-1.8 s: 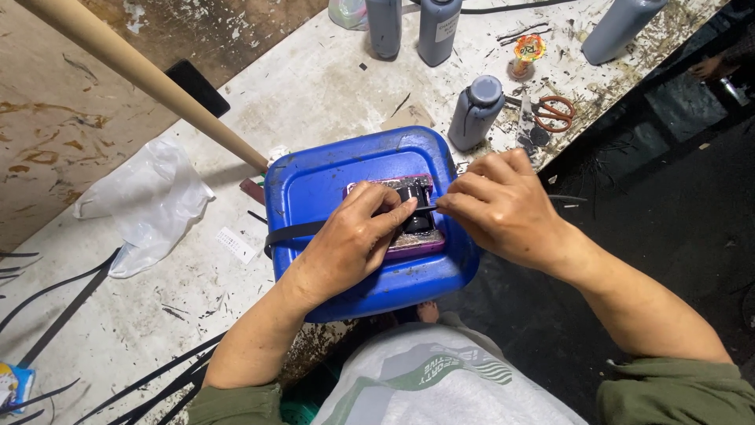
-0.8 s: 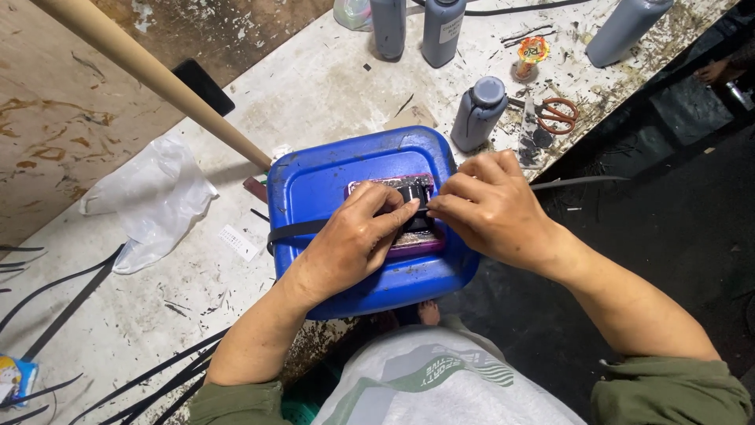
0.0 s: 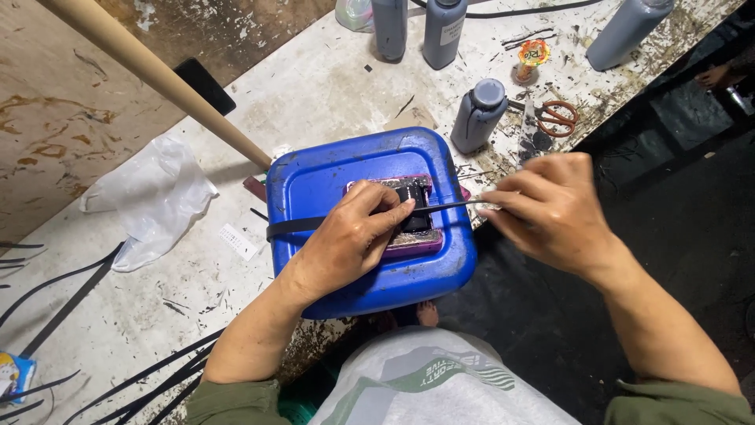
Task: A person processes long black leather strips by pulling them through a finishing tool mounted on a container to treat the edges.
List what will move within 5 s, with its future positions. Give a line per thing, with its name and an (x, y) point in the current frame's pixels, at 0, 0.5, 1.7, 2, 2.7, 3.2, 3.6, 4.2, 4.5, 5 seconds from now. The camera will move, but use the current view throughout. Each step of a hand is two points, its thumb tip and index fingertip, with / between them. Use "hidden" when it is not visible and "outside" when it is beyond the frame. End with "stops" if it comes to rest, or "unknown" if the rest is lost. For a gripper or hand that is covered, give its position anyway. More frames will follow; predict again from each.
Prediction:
long black leather strip: (448, 205) (430, 210) (426, 213) (445, 213) (435, 214) (433, 215) (457, 214) (420, 216) (432, 216) (468, 215)
right hand: (486, 205)/(488, 202) (442, 203)/(449, 208) (437, 207)/(445, 211) (473, 208)/(481, 211) (454, 215)/(454, 212) (452, 208)/(460, 214) (498, 210)/(504, 218) (427, 209)/(433, 212) (447, 207)/(454, 213) (505, 210)/(518, 216)

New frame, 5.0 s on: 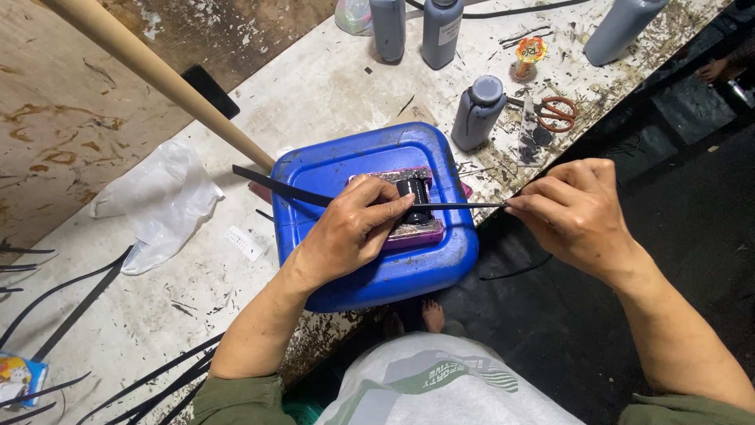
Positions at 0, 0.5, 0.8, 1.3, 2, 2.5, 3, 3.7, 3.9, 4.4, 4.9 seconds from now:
long black leather strip: (470, 205) (422, 206) (428, 206) (466, 206) (422, 206) (450, 203) (455, 200) (448, 203) (461, 203) (419, 206) (440, 204)
right hand: (506, 200)/(519, 206) (429, 201)/(435, 203) (440, 202)/(448, 206) (494, 203)/(506, 208) (431, 199)/(437, 203) (474, 199)/(480, 204) (476, 202)/(477, 199) (470, 198)/(477, 201) (489, 198)/(493, 202) (424, 201)/(430, 203) (456, 199)/(460, 201)

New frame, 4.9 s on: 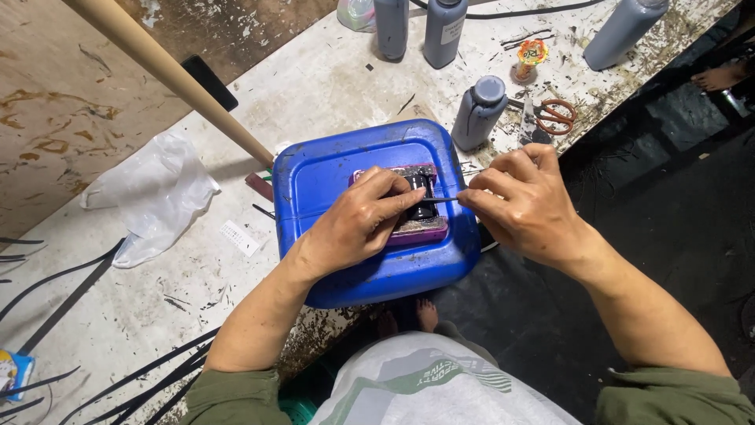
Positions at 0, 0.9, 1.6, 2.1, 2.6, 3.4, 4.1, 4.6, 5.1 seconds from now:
long black leather strip: (446, 199) (473, 195) (478, 180) (463, 181) (460, 181) (519, 164) (533, 163) (489, 212) (425, 311)
left hand: (402, 205)/(425, 198) (443, 220)/(418, 205) (423, 190)/(425, 197) (433, 196)/(436, 196) (437, 195)/(437, 195) (431, 196)/(447, 190) (294, 202)/(303, 161) (356, 224)/(316, 173) (392, 335)/(380, 318)
right hand: (462, 195)/(467, 197) (505, 183)/(498, 190) (511, 151)/(529, 178) (500, 141)/(517, 174) (496, 141)/(517, 176) (550, 142)/(598, 170) (578, 161)/(611, 165) (526, 209)/(562, 209) (459, 310)/(488, 313)

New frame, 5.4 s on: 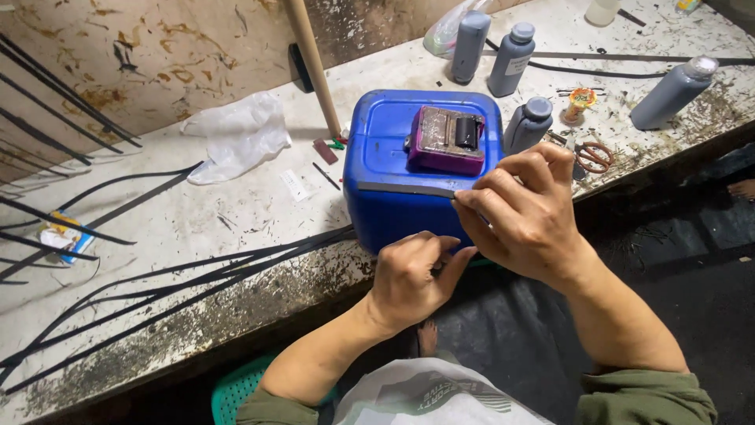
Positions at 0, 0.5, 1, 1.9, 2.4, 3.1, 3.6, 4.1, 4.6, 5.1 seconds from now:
long black leather strip: (427, 190) (397, 208) (393, 246) (413, 303) (420, 337) (420, 385) (420, 422) outside outside outside
left hand: (473, 253)/(456, 245) (428, 267)/(423, 276) (423, 280)/(417, 285) (413, 314)/(424, 324) (415, 359)/(437, 364) (420, 401)/(432, 408) (440, 421)/outside outside outside outside
right hand: (455, 192)/(473, 203) (419, 253)/(419, 219) (432, 334)/(419, 339) (467, 315)/(449, 325) (468, 331)/(447, 342) (460, 356)/(471, 376) (465, 386)/(462, 391) (478, 390)/(480, 397) (497, 376)/(498, 385) (515, 378)/(515, 386)

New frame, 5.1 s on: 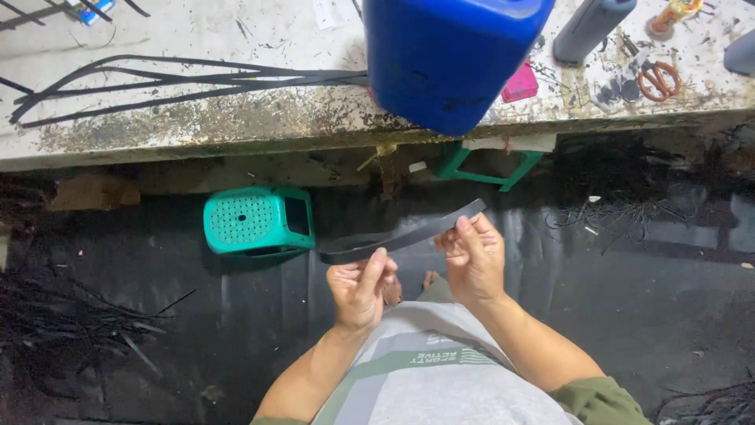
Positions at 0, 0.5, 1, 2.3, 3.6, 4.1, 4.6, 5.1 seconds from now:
long black leather strip: (394, 243) (459, 234) (552, 227) (670, 279) outside outside outside outside
left hand: (383, 254)/(388, 261) (452, 242)/(455, 250) (532, 244)/(536, 248) (643, 294)/(656, 307) outside outside outside outside
right hand: (461, 219)/(458, 227) (517, 206)/(512, 215) (586, 209)/(587, 215) (716, 255)/(711, 260) outside outside outside outside

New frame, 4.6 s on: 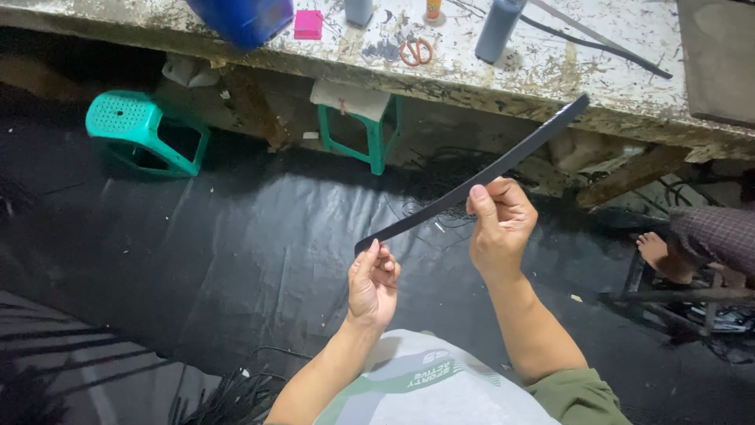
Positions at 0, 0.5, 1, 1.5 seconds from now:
long black leather strip: (442, 204) (460, 231) (408, 282) (273, 350)
left hand: (376, 242)/(381, 243) (389, 272)/(394, 274) (366, 327)/(369, 336) (259, 392)/(245, 399)
right hand: (476, 186)/(473, 196) (503, 217)/(502, 229) (417, 276)/(425, 285) (292, 360)/(294, 375)

